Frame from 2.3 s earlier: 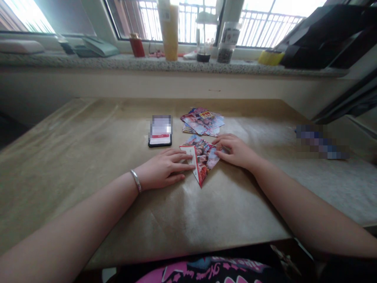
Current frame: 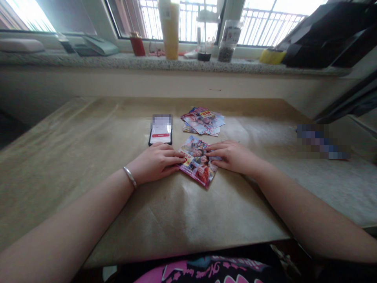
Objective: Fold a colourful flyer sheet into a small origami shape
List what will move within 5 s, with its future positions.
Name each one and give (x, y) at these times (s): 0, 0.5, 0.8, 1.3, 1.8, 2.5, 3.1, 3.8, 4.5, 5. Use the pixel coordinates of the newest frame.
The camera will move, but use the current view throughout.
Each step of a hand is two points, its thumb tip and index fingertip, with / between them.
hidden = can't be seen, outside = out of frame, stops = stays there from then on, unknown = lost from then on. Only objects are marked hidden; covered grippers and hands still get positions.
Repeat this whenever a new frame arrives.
colourful folded flyer sheet: (197, 161) (196, 159) (195, 157) (194, 149) (193, 146) (193, 147) (193, 150) (193, 159) (188, 154) (187, 154)
left hand: (181, 168)/(187, 163) (175, 163)/(180, 162) (172, 161)/(175, 161) (170, 158)/(169, 161) (179, 155)/(173, 151) (172, 156)/(173, 153) (170, 156)/(170, 157) (169, 156)/(174, 161) (172, 163)/(180, 165) (176, 171)/(184, 168)
right hand: (213, 162)/(205, 158) (216, 161)/(206, 157) (219, 164)/(206, 159) (216, 154)/(215, 158) (207, 153)/(213, 151) (216, 154)/(215, 151) (216, 156)/(217, 157) (216, 164)/(214, 166) (207, 164)/(200, 167) (204, 166)/(198, 168)

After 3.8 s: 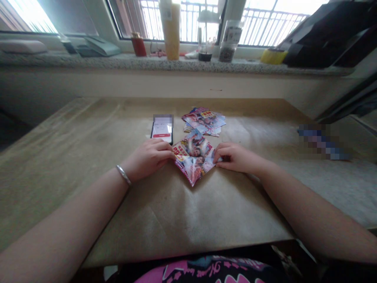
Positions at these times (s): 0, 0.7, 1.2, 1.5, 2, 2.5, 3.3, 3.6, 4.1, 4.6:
colourful folded flyer sheet: (194, 159) (189, 154) (188, 154) (188, 153) (187, 150) stops
left hand: (170, 156)/(175, 161) (173, 163)/(181, 165) (177, 171)/(185, 168) (174, 172)/(183, 168) (184, 178)/(180, 170) (181, 160)/(175, 167) (179, 157)/(175, 160) stops
right hand: (217, 164)/(215, 166) (209, 164)/(201, 167) (205, 166)/(199, 168) (204, 166)/(201, 168) (202, 163)/(198, 165) (203, 165)/(199, 163) (203, 161)/(197, 163) (202, 161)/(196, 161) stops

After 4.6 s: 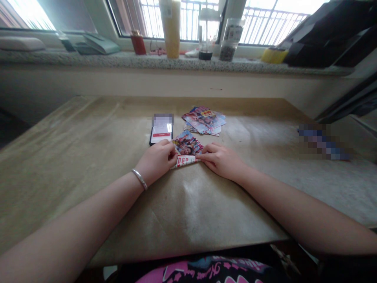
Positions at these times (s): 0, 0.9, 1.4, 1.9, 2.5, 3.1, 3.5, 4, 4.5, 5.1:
left hand: (177, 156)/(173, 159) (180, 161)/(180, 161) (182, 165)/(183, 163) (183, 164)/(182, 162) (185, 164)/(186, 161) (186, 166)/(192, 160) (185, 171)/(192, 161) stops
right hand: (202, 160)/(195, 159) (201, 161)/(191, 160) (201, 161)/(191, 160) (201, 161)/(191, 160) (203, 160)/(198, 161) (204, 160)/(199, 162) (204, 160)/(197, 162) (203, 162)/(194, 163) (204, 163)/(196, 164) (211, 160)/(204, 162)

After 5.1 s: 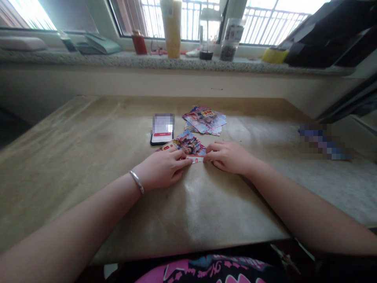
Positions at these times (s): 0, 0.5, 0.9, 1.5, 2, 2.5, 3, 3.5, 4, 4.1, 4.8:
left hand: (183, 170)/(193, 162) (183, 170)/(194, 162) (183, 170)/(194, 162) (183, 170)/(194, 162) (184, 170)/(195, 161) (188, 170)/(199, 163) (184, 168)/(195, 166) (180, 169)/(191, 167) (177, 167)/(188, 168) (176, 167)/(187, 169) (173, 167)/(181, 173)
right hand: (212, 159)/(204, 161) (220, 157)/(213, 160) (222, 156)/(215, 160) (227, 152)/(221, 158) (212, 161)/(202, 164) (208, 161)/(198, 163) stops

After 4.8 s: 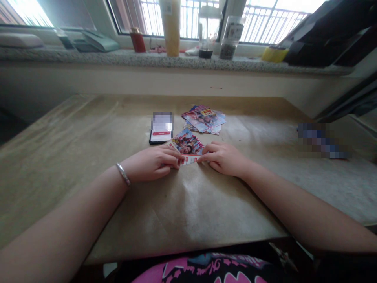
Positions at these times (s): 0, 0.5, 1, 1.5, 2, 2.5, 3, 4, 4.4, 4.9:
colourful folded flyer sheet: (187, 147) (186, 147) (185, 148) (184, 148) (184, 149) (187, 148) (199, 153) stops
left hand: (172, 166)/(180, 172) (167, 166)/(176, 173) (161, 166)/(171, 174) (159, 167)/(169, 175) (157, 166)/(164, 176) (176, 167)/(181, 158) (182, 165)/(192, 166) (184, 170)/(194, 170) (184, 169)/(193, 162) (182, 165)/(189, 152)
right hand: (208, 159)/(197, 162) (208, 160)/(198, 162) (208, 160)/(197, 163) (208, 159)/(198, 163) (215, 156)/(207, 161) (222, 152)/(217, 159) (215, 147)/(208, 141) (217, 140)/(211, 138) (223, 143)/(213, 142) (221, 152)/(216, 155)

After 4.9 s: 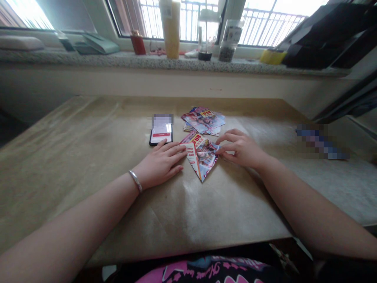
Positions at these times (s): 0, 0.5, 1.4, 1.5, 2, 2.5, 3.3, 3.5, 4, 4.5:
left hand: (183, 167)/(189, 154) (185, 174)/(194, 166) (184, 166)/(189, 167) (183, 165)/(186, 167) (182, 167)/(190, 164) (183, 168)/(193, 162) (186, 170)/(195, 163) (186, 170)/(195, 164) stops
right hand: (221, 153)/(217, 157) (214, 165)/(211, 169) (207, 164)/(208, 167) (207, 162)/(209, 165) (207, 156)/(210, 158) (210, 156)/(212, 158) (206, 157)/(211, 157) (204, 157)/(207, 158) (199, 157)/(205, 159) (200, 158)/(206, 158)

